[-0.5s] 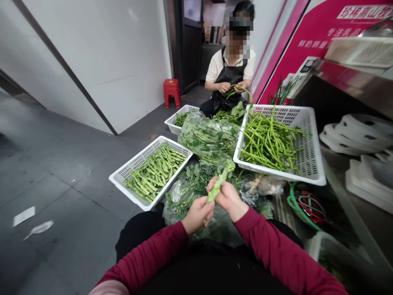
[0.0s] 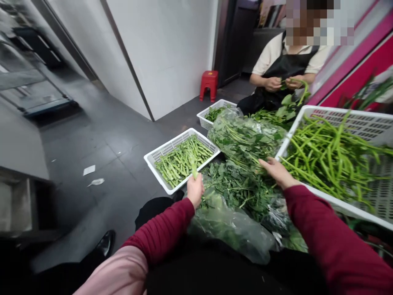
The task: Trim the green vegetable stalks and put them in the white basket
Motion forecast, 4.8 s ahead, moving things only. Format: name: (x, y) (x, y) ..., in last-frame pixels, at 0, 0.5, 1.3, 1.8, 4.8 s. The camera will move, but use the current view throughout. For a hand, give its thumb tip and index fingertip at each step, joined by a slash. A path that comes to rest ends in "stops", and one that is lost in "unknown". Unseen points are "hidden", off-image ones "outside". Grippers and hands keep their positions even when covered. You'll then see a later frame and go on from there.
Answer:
clear plastic bag of greens: (227, 223) (228, 217) (251, 239) (251, 239) (234, 212)
left hand: (200, 172)/(201, 177) (207, 191)/(205, 192) (259, 213)/(255, 208) (260, 220)/(256, 232) unknown
right hand: (258, 161)/(260, 161) (237, 242)/(236, 234) (271, 198)/(262, 194) (264, 210)/(263, 208) (265, 218)/(257, 208)

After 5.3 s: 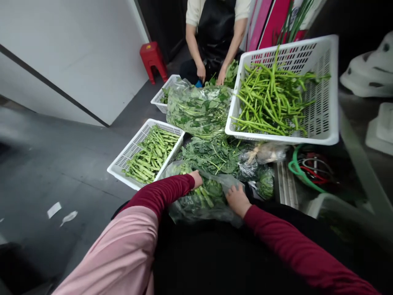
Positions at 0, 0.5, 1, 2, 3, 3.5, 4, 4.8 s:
bunch of leafy green stalks: (204, 195) (196, 160) (184, 172) (194, 169) (213, 177) (216, 185) (178, 170) (170, 177)
left hand: (204, 187)/(203, 186) (175, 169)/(174, 166) (189, 181)/(195, 178) (198, 185)/(199, 180) (195, 193)/(194, 185) (191, 197)/(194, 183) (183, 185)/(183, 183) (170, 192)/(181, 190)

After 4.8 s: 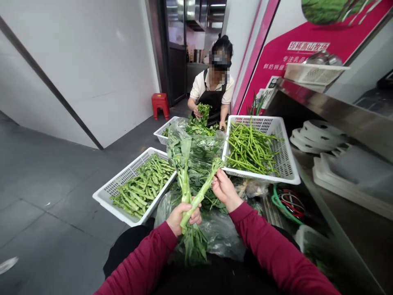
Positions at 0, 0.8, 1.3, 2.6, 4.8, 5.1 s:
bunch of leafy green stalks: (190, 195) (222, 203) (207, 195) hidden (186, 186) (190, 192)
left hand: (193, 206)/(200, 207) (199, 218)/(200, 210) (205, 220)/(203, 213) unknown
right hand: (216, 170)/(217, 172) (217, 174)/(219, 175) (218, 180)/(215, 177) (222, 198)/(221, 193) (205, 188)/(207, 189) (210, 175)/(213, 180)

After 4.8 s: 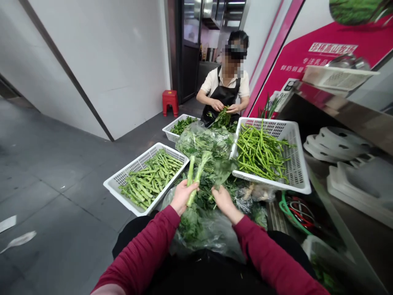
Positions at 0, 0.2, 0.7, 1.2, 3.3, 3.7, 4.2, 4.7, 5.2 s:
bunch of leafy green stalks: (195, 180) (199, 187) (207, 194) (204, 191) hidden hidden hidden hidden hidden
long leafy green stalk: hidden hidden hidden hidden (209, 202) (231, 193) (220, 191) (215, 190) (207, 184)
left hand: (199, 183)/(197, 184) (198, 187)/(202, 190) (207, 198)/(210, 199) (208, 200)/(206, 195) (212, 198)/(214, 192) (227, 219)/(228, 218) (220, 216)/(216, 219) (217, 214)/(214, 217) (210, 206)/(208, 211)
right hand: (212, 184)/(214, 186) (218, 172)/(221, 177) (226, 171)/(227, 180) (222, 174)/(226, 181) (284, 214)/(283, 212) (234, 187)/(228, 190) (228, 179)/(226, 183) (228, 174)/(228, 178) (227, 184)/(225, 189)

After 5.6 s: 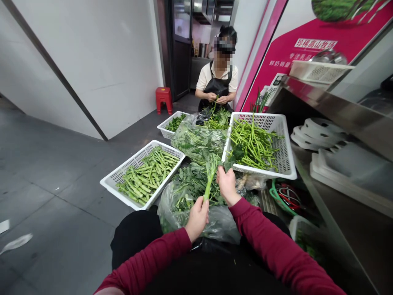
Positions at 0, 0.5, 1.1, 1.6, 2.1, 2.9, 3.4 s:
long leafy green stalk: (210, 179) (208, 182) (205, 175) (202, 185) (194, 175) (203, 187) (208, 187)
handful of dark green leaves: (233, 157) (233, 166) (234, 171) (209, 178) hidden hidden hidden
left hand: (210, 202)/(210, 206) (205, 202)/(203, 202) (204, 195)/(201, 199) (204, 199)/(202, 199) (193, 195)/(190, 194) (201, 195)/(203, 201) (198, 196)/(204, 206)
right hand: (218, 166)/(219, 170) (217, 176)/(216, 180) (217, 182)/(216, 183) (208, 193)/(208, 195) (209, 173)/(216, 167) (204, 197)/(201, 197) (221, 169)/(224, 170)

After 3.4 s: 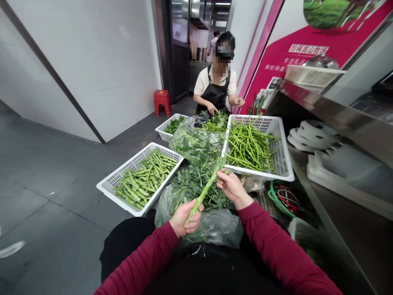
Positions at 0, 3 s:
left hand: (196, 200)/(201, 210) (199, 214)/(198, 212)
right hand: (219, 172)/(222, 173) (302, 220)/(312, 221)

